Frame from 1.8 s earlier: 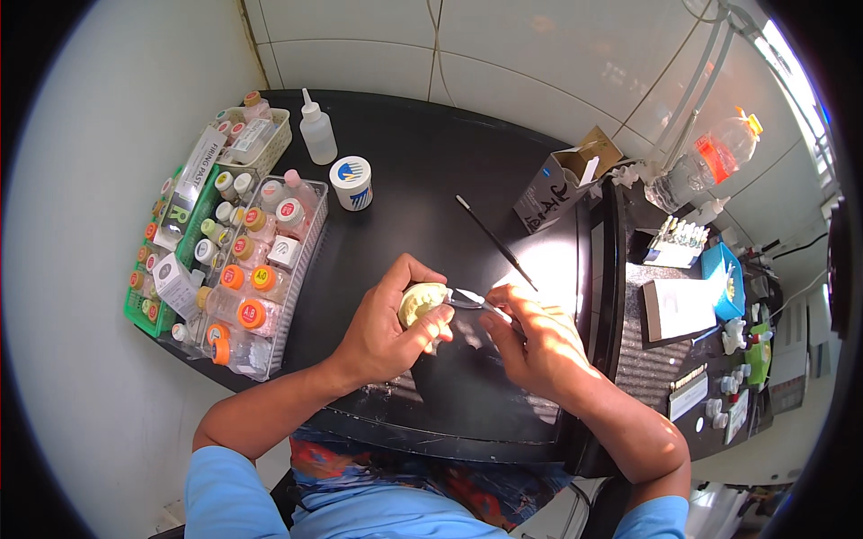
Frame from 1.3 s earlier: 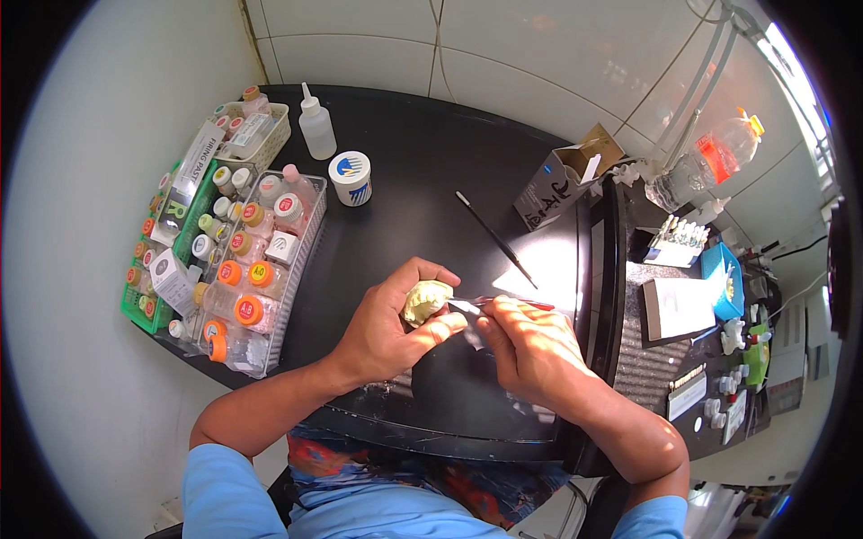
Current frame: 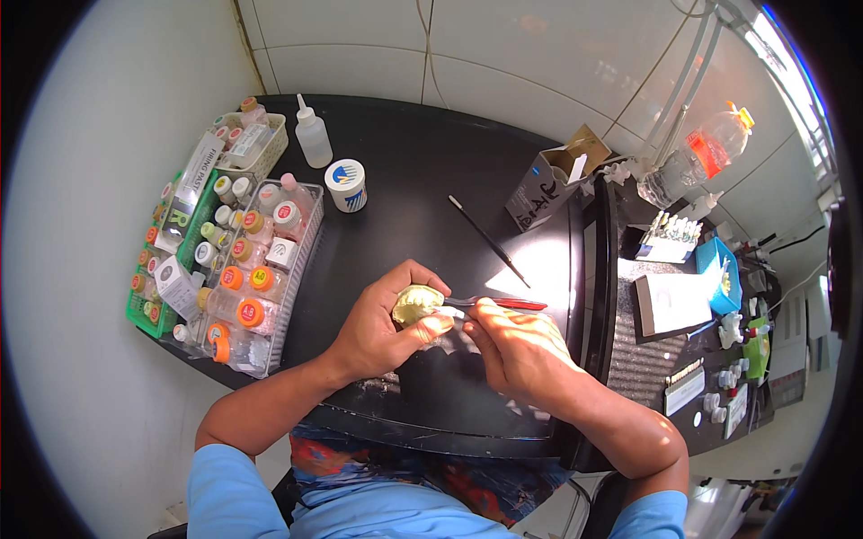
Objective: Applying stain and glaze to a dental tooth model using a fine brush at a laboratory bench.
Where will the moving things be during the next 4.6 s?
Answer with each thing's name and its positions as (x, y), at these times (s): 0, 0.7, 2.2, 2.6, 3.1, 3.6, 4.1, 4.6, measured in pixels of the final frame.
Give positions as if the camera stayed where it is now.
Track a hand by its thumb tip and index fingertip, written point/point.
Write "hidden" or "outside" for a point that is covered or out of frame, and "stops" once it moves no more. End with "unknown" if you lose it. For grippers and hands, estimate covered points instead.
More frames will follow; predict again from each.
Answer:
yellow plaster dental model: (417, 305) (354, 377) (370, 375) stops
small metal carving knife: (458, 314) (434, 373) (412, 381) stops
left hand: (443, 322)/(441, 293) (377, 378)/(368, 361) (397, 377)/(386, 358) (399, 375)/(390, 359) stops
right hand: (468, 329)/(473, 316) (442, 386)/(462, 389) (422, 397)/(440, 394) stops

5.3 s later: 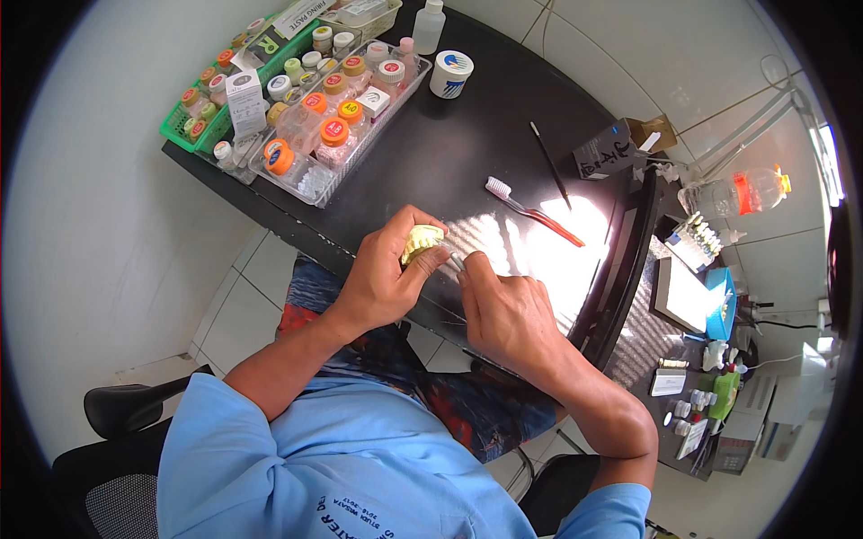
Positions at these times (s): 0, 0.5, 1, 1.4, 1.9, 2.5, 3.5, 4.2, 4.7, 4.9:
left hand: (449, 248)/(439, 233) (448, 249)/(438, 238) (448, 246)/(436, 238) (449, 246)/(437, 240) (450, 253)/(438, 247) (449, 258)/(436, 255) (453, 256)/(440, 250) (450, 255)/(435, 253) (454, 253)/(437, 243) (453, 253)/(437, 243)
right hand: (462, 280)/(481, 284) (461, 282)/(479, 286) (461, 282)/(480, 286) (462, 280)/(481, 284) (475, 278)/(491, 280) (479, 281)/(488, 286) (480, 282)/(489, 286) (477, 282)/(487, 285) (480, 281)/(489, 285) (473, 282)/(488, 283)

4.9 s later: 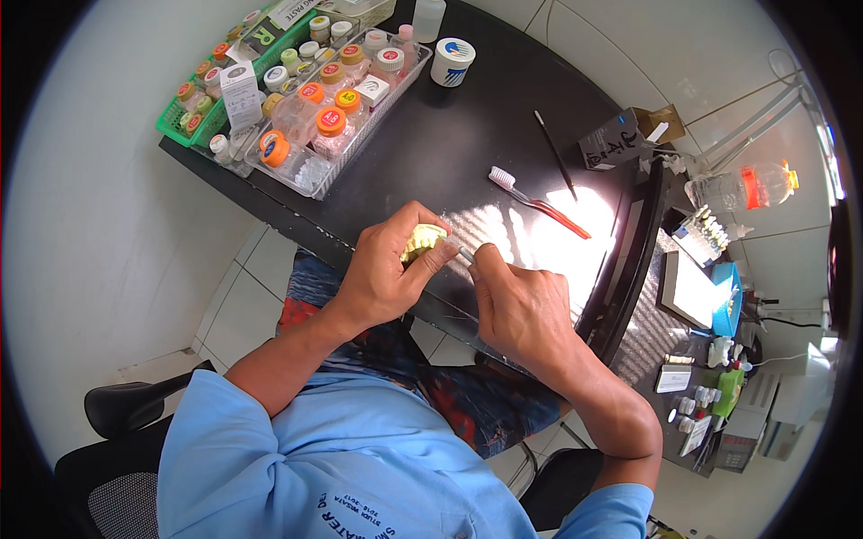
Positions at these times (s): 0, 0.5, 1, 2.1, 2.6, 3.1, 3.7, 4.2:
yellow plaster dental model: (423, 240) (422, 241) (424, 239) (415, 221) (404, 211) (422, 215) (448, 196) (445, 194)
small metal carving knife: (467, 255) (467, 252) (466, 256) (505, 228) (506, 219) (513, 201) (514, 207) (508, 211)
left hand: (456, 246)/(439, 235) (456, 245)/(440, 236) (454, 246)/(444, 231) (426, 229)/(419, 204) (416, 221)/(424, 196) (431, 207)/(426, 201) (452, 182)/(466, 171) (456, 204)/(458, 161)
right hand: (477, 275)/(491, 276) (478, 275)/(492, 275) (474, 274)/(491, 275) (510, 241)/(522, 248) (502, 242)/(517, 247) (517, 226)/(527, 228) (522, 229)/(521, 212) (515, 230)/(515, 215)

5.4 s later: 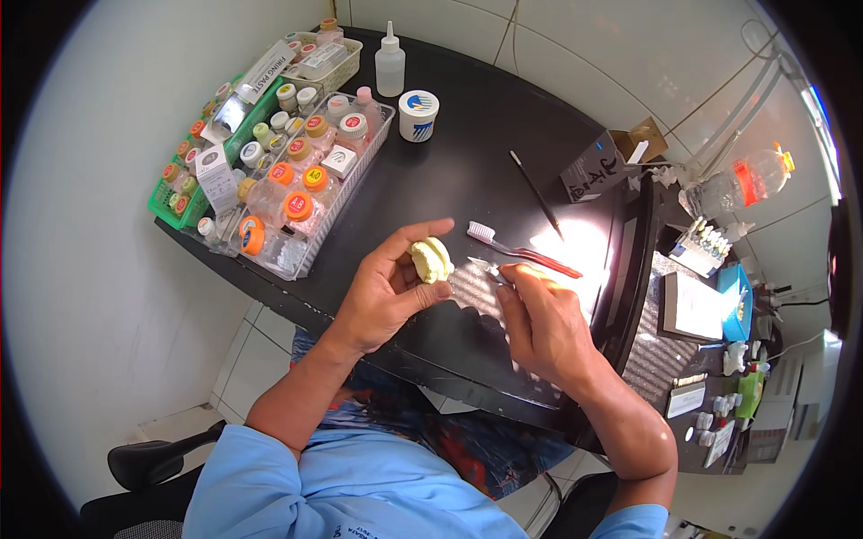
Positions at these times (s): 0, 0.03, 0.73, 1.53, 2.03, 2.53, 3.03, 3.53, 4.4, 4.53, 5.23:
yellow plaster dental model: (430, 259) (430, 259) (422, 261) (429, 267) (427, 266) (428, 270) (428, 272) (428, 274) (431, 280) (430, 281) (411, 268)
small metal carving knife: (494, 271) (492, 270) (475, 278) (469, 286) (467, 285) (467, 288) (467, 290) (467, 291) (471, 292) (470, 288) (531, 245)
left hand: (451, 289)/(444, 221) (452, 289)/(445, 220) (453, 291)/(435, 222) (460, 290)/(450, 232) (458, 293)/(440, 224) (461, 292)/(444, 245) (459, 294)/(441, 254) (460, 294)/(441, 259) (465, 299)/(441, 268) (467, 298)/(443, 266) (440, 304)/(437, 239)
right hand: (503, 296)/(503, 277) (503, 295)/(504, 276) (491, 301)/(490, 279) (486, 309)/(484, 289) (487, 308)/(484, 290) (486, 312)/(482, 287) (488, 313)/(482, 290) (490, 314)/(484, 291) (492, 314)/(485, 295) (492, 312)/(488, 294) (538, 264)/(538, 246)

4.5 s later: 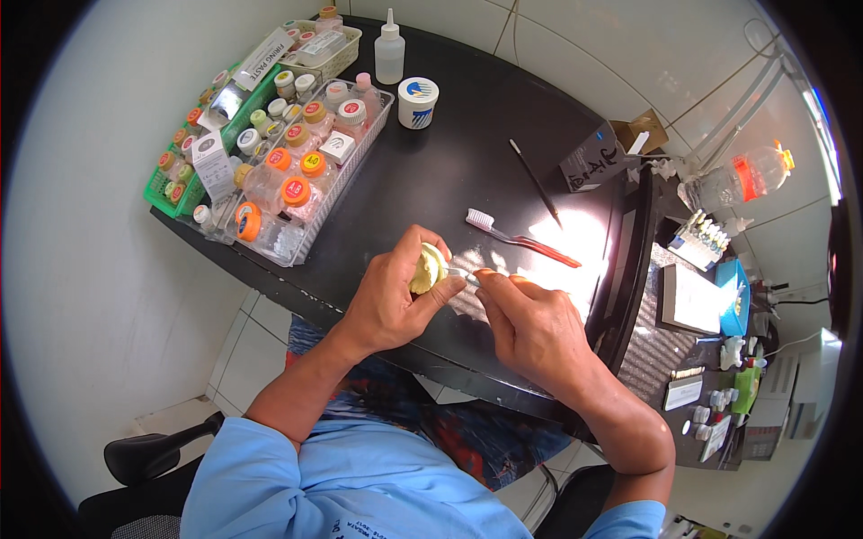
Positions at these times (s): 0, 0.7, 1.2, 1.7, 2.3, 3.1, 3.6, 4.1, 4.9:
yellow plaster dental model: (427, 268) (408, 255) (346, 277) stops
small metal carving knife: (468, 276) (529, 233) (438, 321) (406, 298) (387, 308) (378, 306) stops
left hand: (464, 286)/(440, 254) (438, 291)/(434, 226) (358, 308)/(371, 236) (370, 307)/(380, 243) (371, 308)/(380, 241) (369, 306)/(380, 249) (371, 300)/(376, 261) stops
right hand: (489, 300)/(485, 282) (537, 253)/(537, 235) (447, 335)/(447, 318) (406, 317)/(413, 297) (395, 324)/(399, 311) (383, 322)/(388, 302) stops

